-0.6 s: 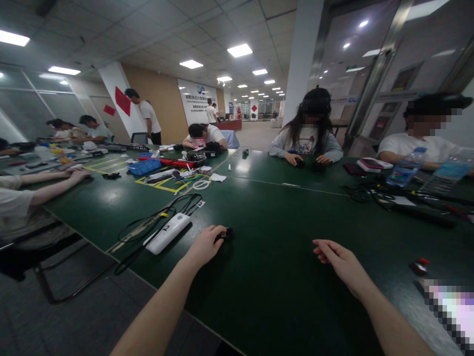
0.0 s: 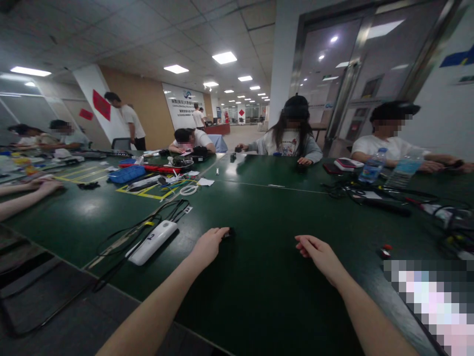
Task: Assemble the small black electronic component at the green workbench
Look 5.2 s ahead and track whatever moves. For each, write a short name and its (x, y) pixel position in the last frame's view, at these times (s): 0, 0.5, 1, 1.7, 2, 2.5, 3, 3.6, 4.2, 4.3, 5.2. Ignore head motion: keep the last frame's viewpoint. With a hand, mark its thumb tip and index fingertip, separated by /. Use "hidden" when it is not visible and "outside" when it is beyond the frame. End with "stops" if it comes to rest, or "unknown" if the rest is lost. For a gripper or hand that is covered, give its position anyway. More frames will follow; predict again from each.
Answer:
small black electronic module: (230, 232) (292, 246) (290, 248) (287, 247) (286, 246) (287, 245) (290, 246) (291, 245) (294, 243) (292, 243) (216, 229)
small silver coin battery: hidden hidden hidden hidden hidden hidden (320, 226) (315, 227) (295, 239) (293, 239) hidden
left hand: (222, 240)/(231, 230) (285, 250)/(287, 232) (282, 248)/(285, 233) (280, 247)/(283, 237) (280, 247)/(284, 239) (282, 247)/(285, 240) (282, 248)/(284, 236) (281, 243)/(285, 235) (293, 242)/(292, 238) (292, 242)/(293, 241) (211, 224)/(211, 226)
right hand: (302, 239)/(296, 239) (310, 252)/(297, 235) (300, 255)/(290, 244) (293, 252)/(289, 245) (292, 251)/(290, 245) (291, 251)/(289, 244) (323, 231)/(323, 224) (319, 232)/(316, 226) (296, 245)/(292, 236) (295, 247)/(293, 235) (303, 243)/(299, 235)

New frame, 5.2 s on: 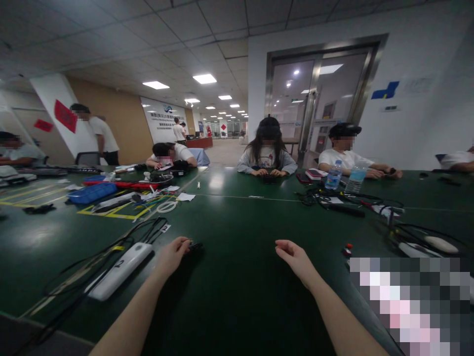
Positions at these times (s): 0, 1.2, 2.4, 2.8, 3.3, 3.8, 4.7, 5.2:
small black electronic module: (195, 246) (195, 251) (192, 254) (191, 253) (191, 254) (188, 252) (184, 244) (182, 246)
left hand: (189, 241)/(190, 243) (191, 248)/(191, 252) (187, 251)/(190, 254) (188, 251)/(189, 255) (186, 254)/(188, 255) (185, 251)/(185, 254) (180, 241)/(181, 244) (178, 238)/(180, 239)

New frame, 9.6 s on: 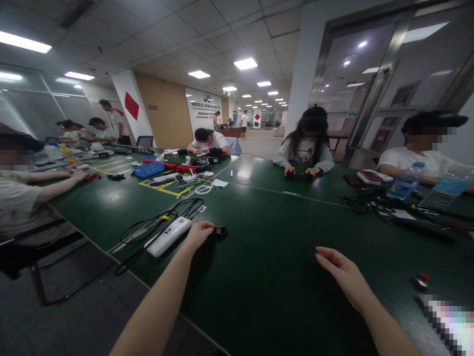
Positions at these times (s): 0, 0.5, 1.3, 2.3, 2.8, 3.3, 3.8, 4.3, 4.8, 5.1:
small black electronic module: (220, 230) (222, 230) (222, 231) (224, 231) (223, 229) (229, 228) (289, 249) (305, 257) stops
left hand: (215, 228)/(215, 229) (212, 227)/(218, 227) (215, 236)/(222, 231) (220, 237)/(224, 229) (214, 234)/(224, 225) (219, 233)/(227, 230) (282, 254)/(292, 251) (292, 260)/(299, 254) stops
right hand: (321, 256)/(316, 250) (320, 256)/(317, 250) (320, 256)/(316, 250) (319, 256)/(316, 250) (320, 256)/(316, 250) (319, 257)/(315, 250) (323, 257)/(317, 248) (323, 268)/(310, 250) (320, 271)/(308, 251) (314, 265)/(307, 251)

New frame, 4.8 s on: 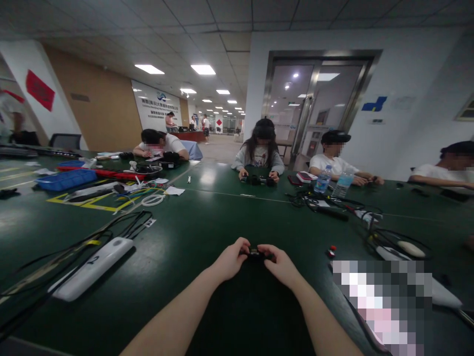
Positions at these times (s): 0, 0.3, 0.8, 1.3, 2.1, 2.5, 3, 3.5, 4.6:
small black electronic module: (254, 253) (254, 253) (254, 254) (253, 252) (253, 251) (253, 251) (260, 253) (187, 238) (174, 240)
small silver coin battery: hidden hidden hidden (280, 235) (256, 247) hidden hidden hidden hidden
left hand: (245, 256)/(250, 247) (247, 257)/(251, 247) (248, 256)/(251, 245) (246, 249)/(250, 244) (249, 247)/(254, 245) (253, 251)/(255, 250) (253, 253)/(255, 253) (182, 237)/(183, 236) (172, 242)/(169, 244)
right hand: (267, 262)/(258, 246) (262, 258)/(256, 247) (255, 259)/(252, 252) (281, 237)/(278, 236) (259, 251)/(257, 248) (257, 255)/(254, 249) (266, 249)/(263, 243) stops

